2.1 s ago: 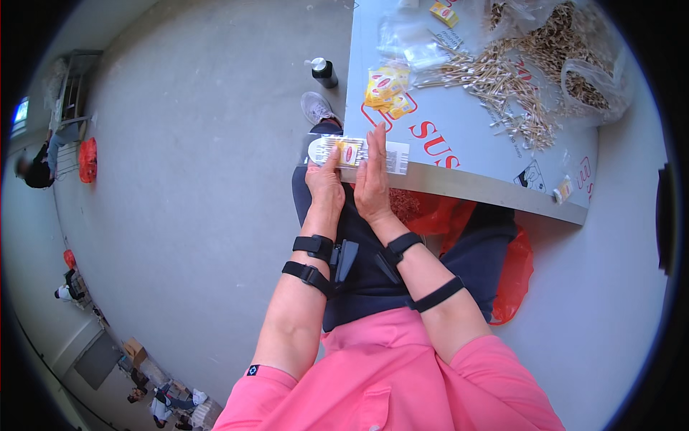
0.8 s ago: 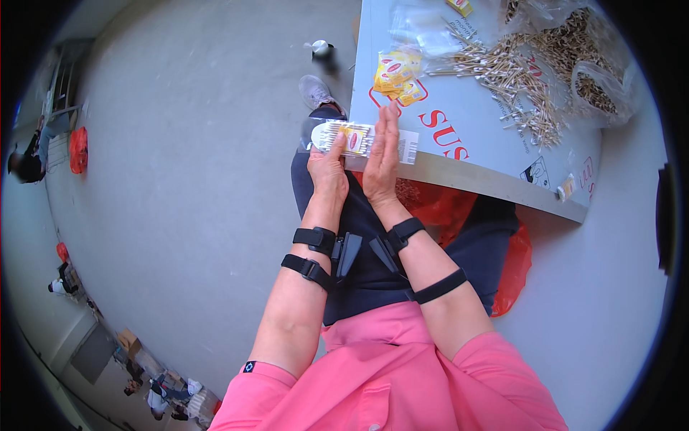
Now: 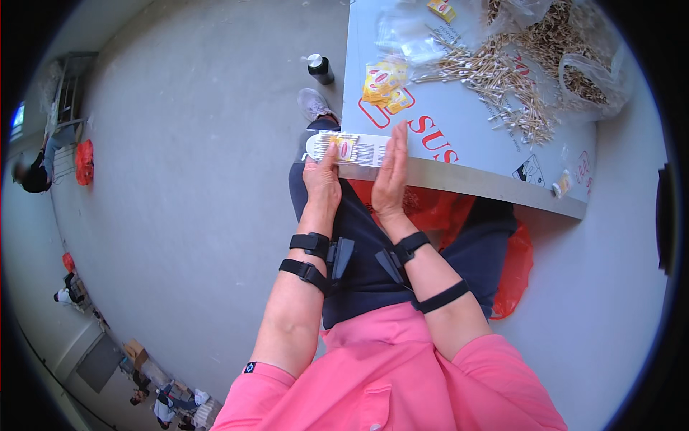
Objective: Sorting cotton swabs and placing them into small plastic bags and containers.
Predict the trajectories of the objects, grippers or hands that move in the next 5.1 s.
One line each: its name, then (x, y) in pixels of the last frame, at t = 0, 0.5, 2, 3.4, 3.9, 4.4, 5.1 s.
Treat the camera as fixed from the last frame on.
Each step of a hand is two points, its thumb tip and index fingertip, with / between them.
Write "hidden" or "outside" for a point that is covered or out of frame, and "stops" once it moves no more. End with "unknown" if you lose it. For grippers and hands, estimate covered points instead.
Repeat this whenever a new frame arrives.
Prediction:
left hand: (331, 144)/(325, 137) (340, 192)/(336, 183) (438, 151)/(444, 143) (438, 160)/(446, 147) (439, 160)/(445, 150) unknown
right hand: (389, 151)/(396, 126) (464, 173)/(464, 167) (489, 142)/(493, 136) (497, 156)/(504, 147) (496, 151)/(500, 148) stops

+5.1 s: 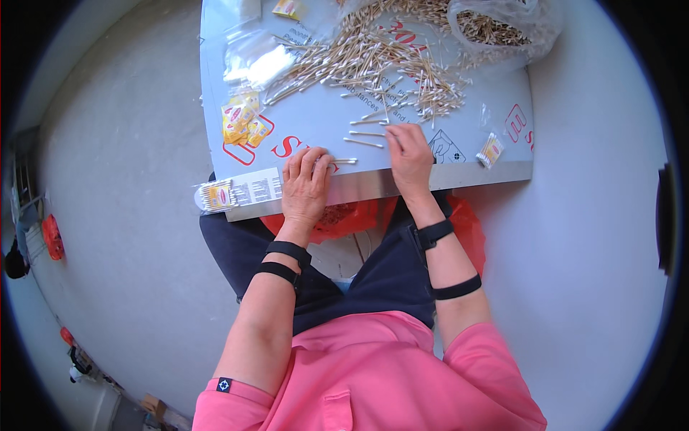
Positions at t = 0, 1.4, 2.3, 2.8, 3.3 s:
wooden cotton swab: (364, 142) (336, 155) hidden hidden hidden
left hand: (329, 169)/(329, 156) (328, 167)/(329, 144) stops
right hand: (388, 139)/(390, 131) (380, 139)/(383, 126) (388, 112)/(388, 109) (388, 116)/(389, 110) (396, 109)/(393, 105)

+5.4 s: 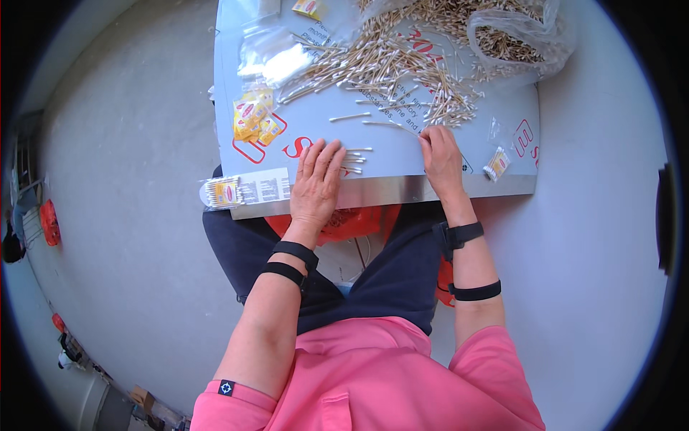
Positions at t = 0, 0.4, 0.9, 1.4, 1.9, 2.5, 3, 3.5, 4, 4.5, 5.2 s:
wooden cotton swab: (382, 124) (382, 124) (352, 131) (363, 208) hidden hidden hidden hidden hidden hidden hidden
wooden cotton swab: (350, 116) (350, 116) (350, 116) (350, 116) (350, 116) (330, 138) (343, 127) hidden hidden hidden hidden
right hand: (419, 140)/(423, 137) (431, 133)/(435, 125) (367, 131)/(370, 126) (378, 206)/(380, 201) (378, 123)/(380, 119) (350, 133)/(351, 128) (360, 130)/(364, 122) (352, 142)/(357, 138) (388, 102)/(400, 107) (378, 138)/(382, 134) (394, 99)/(400, 102)

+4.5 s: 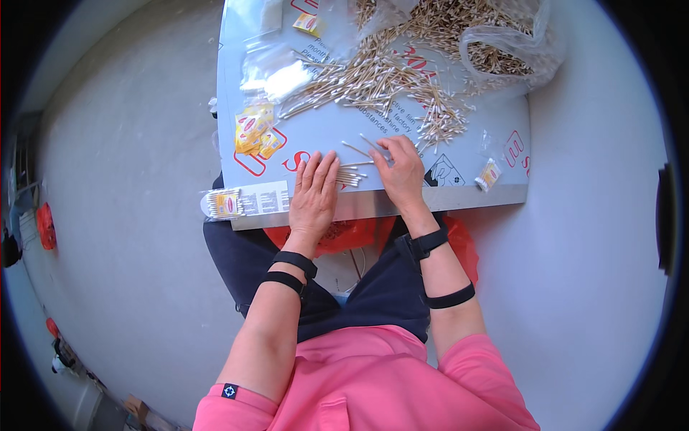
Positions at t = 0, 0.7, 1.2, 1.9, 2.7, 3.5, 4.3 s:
wooden cotton swab: hidden hidden (364, 142) (357, 149) (354, 146) (359, 149) (373, 402)
left hand: (333, 185)/(336, 157) (336, 184)/(338, 156) (335, 183)/(337, 156) (334, 183)/(336, 157) (335, 184)/(339, 157) (337, 182)/(339, 155) (359, 410)/(366, 411)
right hand: (375, 152)/(379, 148) (390, 114)/(396, 116) (379, 154)/(381, 152) (373, 164)/(381, 145) (362, 147)/(366, 145) (380, 151)/(385, 146) (394, 407)/(417, 408)

